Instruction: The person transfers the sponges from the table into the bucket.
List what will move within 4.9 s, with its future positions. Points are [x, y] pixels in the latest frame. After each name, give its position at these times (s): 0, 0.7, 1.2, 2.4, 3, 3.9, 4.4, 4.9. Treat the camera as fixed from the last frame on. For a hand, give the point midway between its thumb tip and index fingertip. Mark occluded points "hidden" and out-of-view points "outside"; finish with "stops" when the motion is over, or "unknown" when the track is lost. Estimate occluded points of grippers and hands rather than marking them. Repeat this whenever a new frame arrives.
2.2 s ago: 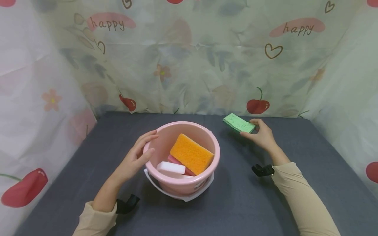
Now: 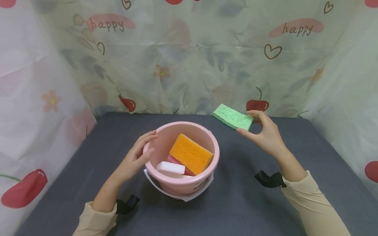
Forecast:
green sponge: [233, 118] [220, 122] [207, 132] [183, 144] [179, 146] [175, 148] [175, 151] [177, 147]
right hand: [240, 121] [229, 125] [218, 134] [193, 145] [189, 146] [184, 147] [182, 148] [187, 146]

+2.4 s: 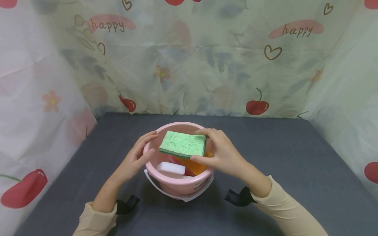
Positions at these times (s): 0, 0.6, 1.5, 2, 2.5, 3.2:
green sponge: [183, 144] [179, 146] [175, 148] [175, 152] [178, 148] [178, 149]
right hand: [193, 145] [189, 146] [185, 148] [182, 149] [188, 146] [214, 134]

